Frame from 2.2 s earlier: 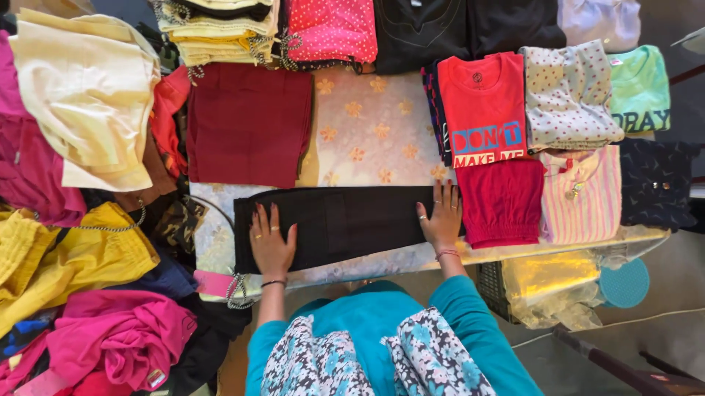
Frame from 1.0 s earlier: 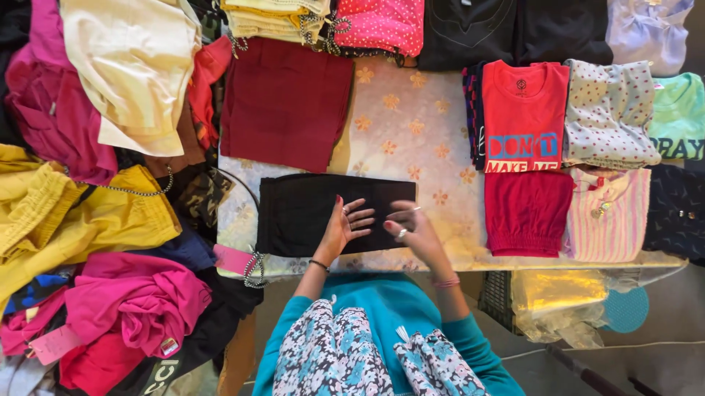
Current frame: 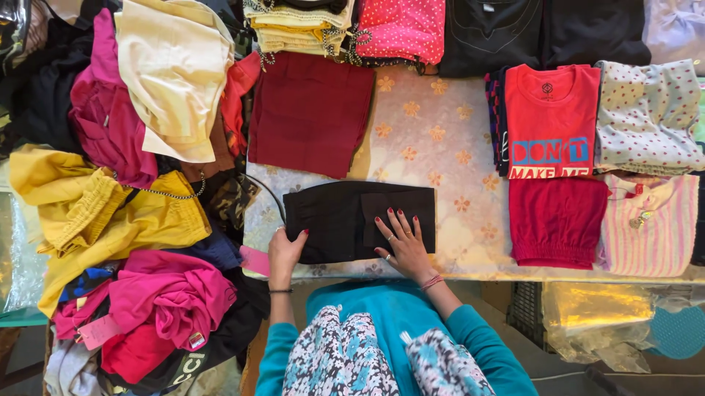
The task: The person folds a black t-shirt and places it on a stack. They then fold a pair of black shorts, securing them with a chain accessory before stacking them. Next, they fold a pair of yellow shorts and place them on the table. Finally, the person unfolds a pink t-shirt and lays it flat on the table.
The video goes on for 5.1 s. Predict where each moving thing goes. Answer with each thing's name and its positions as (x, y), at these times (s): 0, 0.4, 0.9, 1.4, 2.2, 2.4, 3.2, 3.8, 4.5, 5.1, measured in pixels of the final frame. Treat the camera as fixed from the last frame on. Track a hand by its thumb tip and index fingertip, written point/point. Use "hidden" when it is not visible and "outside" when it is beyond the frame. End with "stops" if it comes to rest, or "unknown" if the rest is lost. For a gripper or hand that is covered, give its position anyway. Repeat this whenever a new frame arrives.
black drawstring shorts: (358, 221) (390, 210) (394, 215) (391, 218) (396, 218) (394, 216) (384, 214) (385, 213) (345, 221) (365, 219)
left hand: (306, 231)/(290, 231) (416, 242)/(403, 221) (393, 237)/(380, 206) (345, 219)/(344, 217) (369, 219)/(371, 208) (368, 221)/(372, 213) (359, 220)/(335, 201) (356, 221)/(333, 198) (290, 242)/(291, 238) (308, 240)/(304, 232)
right hand: (377, 249)/(378, 219) (413, 225)/(399, 217) (423, 222)/(442, 211) (417, 224)/(429, 223) (427, 226)/(430, 210) (427, 222)/(430, 204) (433, 223)/(435, 222) (415, 218)/(427, 208) (407, 204)/(431, 189) (370, 225)/(384, 201)

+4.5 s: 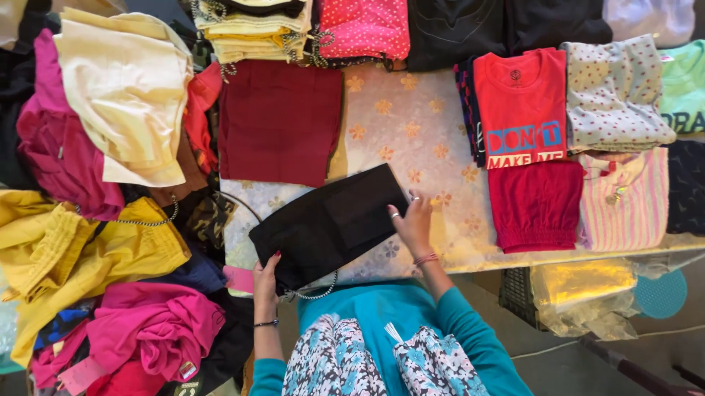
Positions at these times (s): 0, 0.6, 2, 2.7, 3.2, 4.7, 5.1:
black drawstring shorts: (331, 227) (351, 223) (340, 231) (340, 229) (376, 213) (379, 188) (378, 187)
left hand: (277, 254)/(278, 249) (295, 249)/(291, 242) (272, 252)/(264, 242) (271, 249)/(262, 241) (401, 236)/(390, 212) (355, 219)/(337, 209) (350, 227)/(353, 226)
right hand: (391, 204)/(413, 187) (357, 229)/(368, 203) (380, 225)/(377, 210) (370, 227)/(377, 197) (406, 210)/(411, 196) (397, 243)/(401, 219) (407, 245)/(411, 239)

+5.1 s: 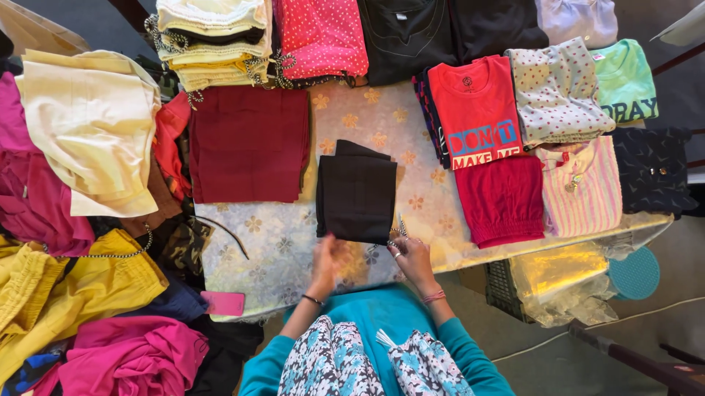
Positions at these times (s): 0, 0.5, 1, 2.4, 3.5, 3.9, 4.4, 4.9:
left hand: (333, 236)/(337, 236) (378, 243)/(392, 236) (378, 243)/(381, 238) (386, 233)/(377, 222) (384, 241)/(382, 241) (381, 239)/(378, 240) (373, 235)/(368, 237) (370, 231)/(367, 235)
right hand: (389, 249)/(393, 243) (395, 255)/(393, 254) (410, 224)/(400, 226) (390, 226)/(386, 224) (392, 240)/(388, 233) (391, 240)/(390, 234) (395, 239)/(394, 232) (401, 233)/(400, 229)

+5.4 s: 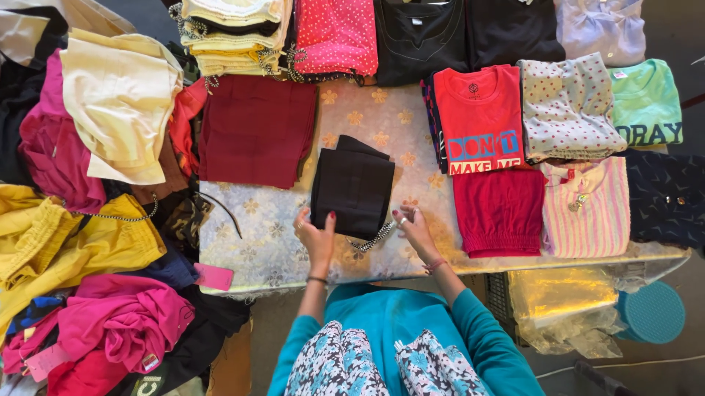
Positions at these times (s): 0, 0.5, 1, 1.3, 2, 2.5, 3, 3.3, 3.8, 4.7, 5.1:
black drawstring shorts: (352, 189) (357, 193) (358, 204) (356, 200) (328, 140) outside (206, 3) (201, 0) (214, 5) (214, 1) outside
left hand: (333, 215)/(306, 209) (341, 228)/(329, 222) (340, 236)/(330, 231) (342, 220)/(323, 219) (301, 154)/(290, 122) outside (175, 22)/(151, 3) (164, 4)/outside (179, 21)/(171, 13) (192, 19)/(171, 5) outside
right hand: (394, 215)/(402, 207) (379, 170)/(398, 155) (371, 182)/(371, 174) (375, 188)/(376, 180) (350, 161)/(360, 138) outside (251, 25)/outside (247, 23)/outside (260, 26)/(257, 11) (236, 28)/(251, 3) outside

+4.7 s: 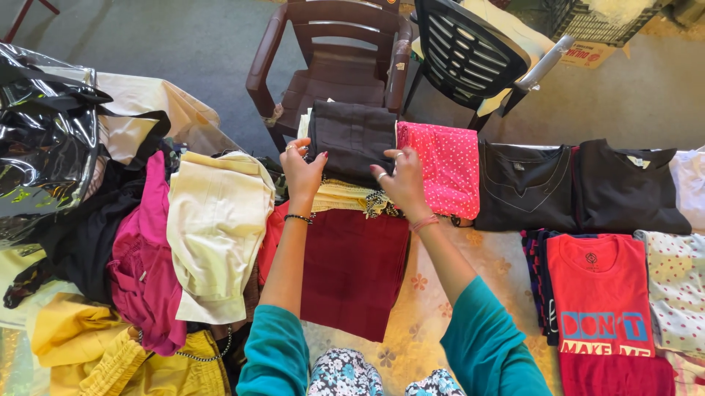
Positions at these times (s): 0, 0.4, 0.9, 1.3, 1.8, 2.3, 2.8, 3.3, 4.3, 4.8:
black drawstring shorts: (352, 143) (376, 121) (390, 127) (385, 108) (362, 144) (361, 143) (374, 128) (378, 97) (351, 125) (354, 104)
left hand: (325, 154)/(306, 140) (360, 131)/(339, 105) (361, 150)/(369, 115) (345, 74)/(363, 56) (339, 174)/(345, 161) (337, 175)/(344, 158) (358, 119)/(368, 100) (308, 116)/(315, 102) (321, 113)/(330, 119) (319, 103)/(343, 108)
right hand: (373, 171)/(390, 149) (387, 133)/(397, 107) (410, 114)/(414, 76) (422, 89)/(421, 68) (397, 188)/(386, 172) (401, 187)/(390, 169) (373, 146)/(379, 106) (402, 85)/(397, 59) (386, 138)/(369, 120) (394, 117)/(368, 98)

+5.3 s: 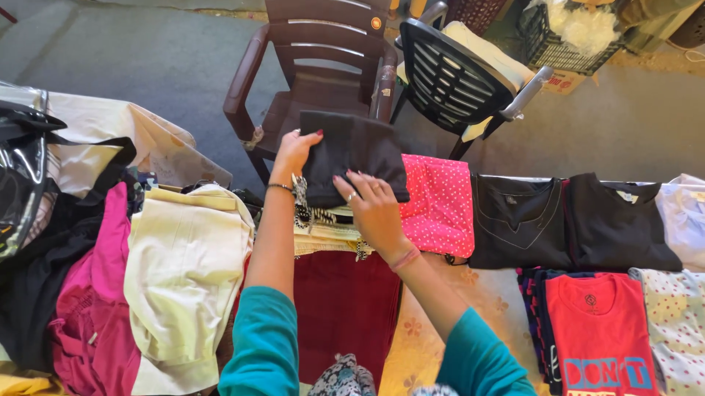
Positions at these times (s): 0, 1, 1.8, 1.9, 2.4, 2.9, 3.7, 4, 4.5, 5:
black drawstring shorts: (350, 157) (342, 177) (331, 178) (343, 183) stops
yellow shorts: outside outside outside outside outside outside outside outside (410, 364) (432, 355)
dark pink t-shirt: (94, 319) (94, 319) (94, 319) (94, 319) (94, 319) (114, 301) (40, 321) outside stops
left hand: (320, 136)/(321, 133) (347, 182)/(333, 150) (330, 222)/(342, 187) (322, 221)/(336, 190) (239, 316)/(211, 284) (170, 348)/(163, 340) outside (211, 395)/(169, 393) outside outside/(389, 389)
right hand: (353, 203)/(336, 183) (336, 232)/(326, 205) (439, 382)/(447, 360) (442, 384)/(451, 361) (443, 392)/(454, 367) (447, 394)/(459, 370) (456, 391)/(464, 364) (457, 390)/(466, 363) (470, 380)/(463, 360) outside

